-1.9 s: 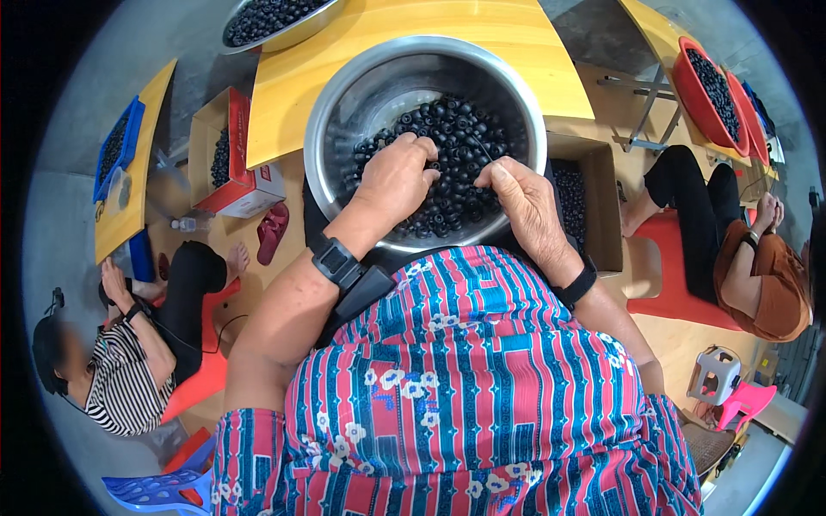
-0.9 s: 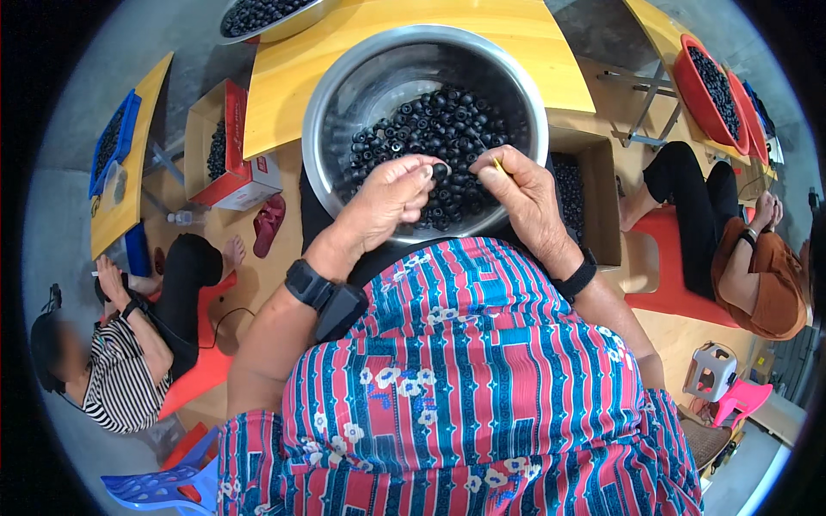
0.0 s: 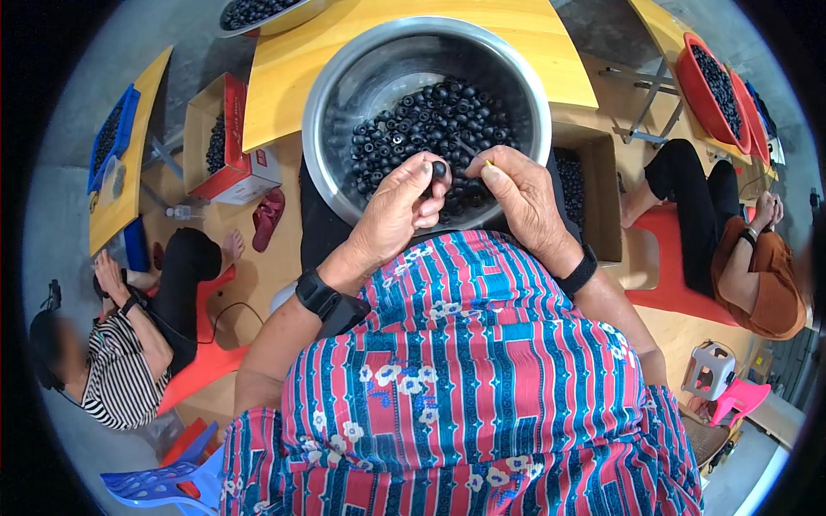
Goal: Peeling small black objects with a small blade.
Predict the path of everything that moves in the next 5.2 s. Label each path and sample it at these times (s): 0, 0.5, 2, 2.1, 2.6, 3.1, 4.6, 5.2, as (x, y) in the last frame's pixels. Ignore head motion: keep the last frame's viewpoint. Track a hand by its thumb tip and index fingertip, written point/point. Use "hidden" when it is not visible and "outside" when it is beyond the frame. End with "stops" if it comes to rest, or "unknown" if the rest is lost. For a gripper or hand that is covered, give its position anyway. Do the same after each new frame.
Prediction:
small yellow-handled blade: (480, 157) (458, 188) (471, 166) (463, 186) (458, 189) (459, 187) (477, 181) (488, 162)
left hand: (425, 162)/(445, 176) (433, 168)/(447, 189) (431, 164)/(450, 185) (431, 166)/(449, 186) (436, 170)/(452, 192) (434, 168)/(453, 191) (453, 188)/(470, 201) (398, 138)/(398, 122)
right hand: (478, 176)/(476, 170) (459, 201)/(471, 190) (472, 182)/(480, 181) (463, 199)/(475, 190) (458, 203)/(473, 189) (459, 202)/(473, 188) (460, 192)/(475, 194) (473, 174)/(481, 183)

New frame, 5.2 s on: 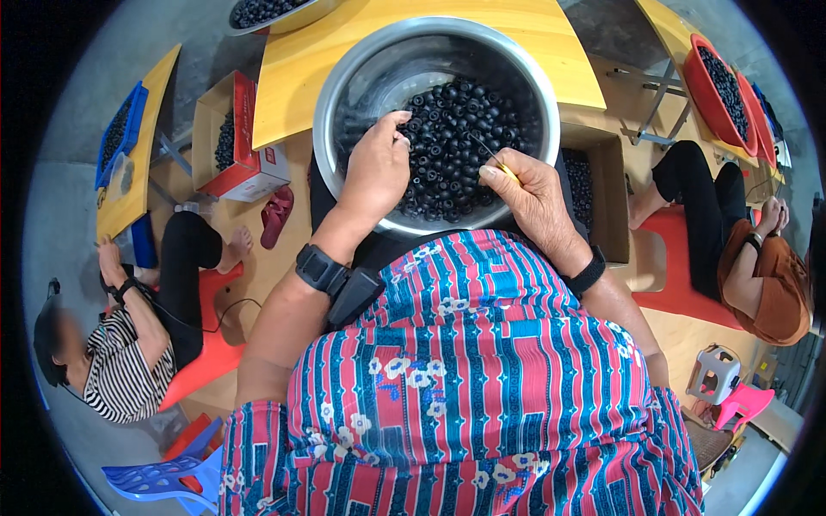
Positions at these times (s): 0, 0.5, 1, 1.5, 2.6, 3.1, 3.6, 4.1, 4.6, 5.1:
small yellow-handled blade: (497, 161) (496, 163) (502, 161) (493, 178) (491, 177) (464, 190) (464, 189) (465, 186) (488, 153) (482, 155)
small round black object: hidden hidden (435, 157) (468, 185) (463, 186) (449, 177) (451, 178) (449, 177) (452, 183) (451, 176)
left hand: (407, 137)/(407, 121) (418, 168)/(416, 148) (438, 172)/(438, 150) (456, 190)/(465, 186) (453, 179)/(472, 183) (439, 175)/(454, 180) stops
right hand: (482, 173)/(489, 182) (481, 173)/(489, 182) (484, 175)/(487, 173) (472, 196)/(466, 173) (469, 197)/(467, 173) (463, 205)/(479, 193) (462, 205)/(480, 192) (463, 201)/(482, 191) (484, 166)/(496, 170) (483, 170)/(491, 175)

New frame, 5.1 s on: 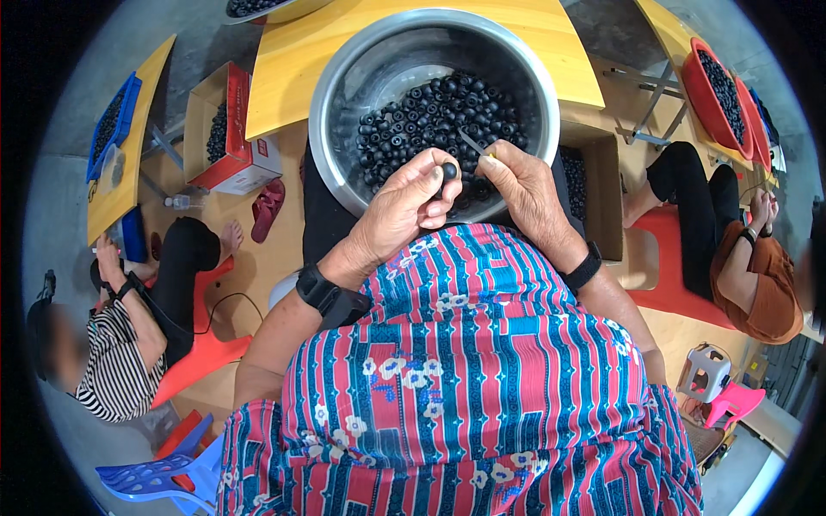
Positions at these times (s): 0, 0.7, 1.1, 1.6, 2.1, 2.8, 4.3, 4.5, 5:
small yellow-handled blade: (480, 150) (468, 179) (464, 186) (477, 165) (463, 179) (471, 159) (487, 149) stops
small round black object: (448, 170) (446, 167) (442, 171) (447, 167) (445, 167) (450, 175) (397, 159) (391, 160) hidden
left hand: (439, 166)/(455, 175) (436, 170)/(455, 162) (425, 157)/(445, 160) (433, 164)/(453, 163) (437, 165)/(454, 170) (437, 165)/(456, 174) (391, 133)/(403, 139) (410, 158)/(414, 146) (404, 167)/(405, 149)
right hand: (481, 164)/(488, 170) (455, 190)/(447, 154) (460, 194)/(444, 155) (465, 181)/(461, 150) (460, 194)/(474, 178) (471, 175)/(483, 168) (486, 161)/(490, 164) stops

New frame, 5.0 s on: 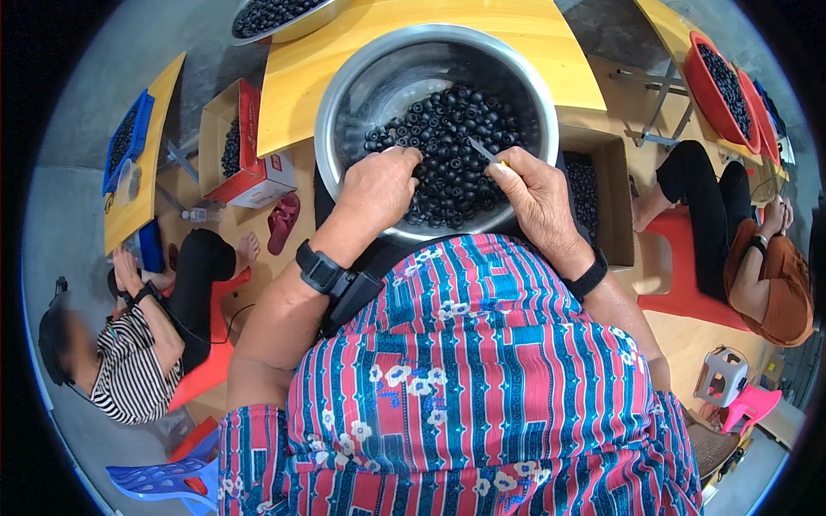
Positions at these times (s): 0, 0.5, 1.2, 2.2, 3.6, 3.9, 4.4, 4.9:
small yellow-handled blade: (492, 157) (491, 157) (491, 174) (493, 184) (468, 188) (464, 181) (500, 169) (473, 192)
small round black object: hidden (411, 170) (468, 196) (467, 192) (455, 180) (450, 175) (456, 179) (450, 175)
left hand: (412, 180)/(413, 162) (428, 176)/(423, 159) (464, 198)/(473, 186) (458, 186)/(471, 188) (445, 184)/(459, 187) (441, 180)/(455, 183) (443, 177)/(461, 184) (437, 175)/(457, 174)
right hand: (494, 168)/(495, 173) (495, 172)/(496, 174) (476, 192)/(467, 180) (469, 205)/(469, 180) (469, 203)/(485, 195) (466, 194)/(485, 191) (479, 179)/(484, 172) (468, 199)/(453, 162)

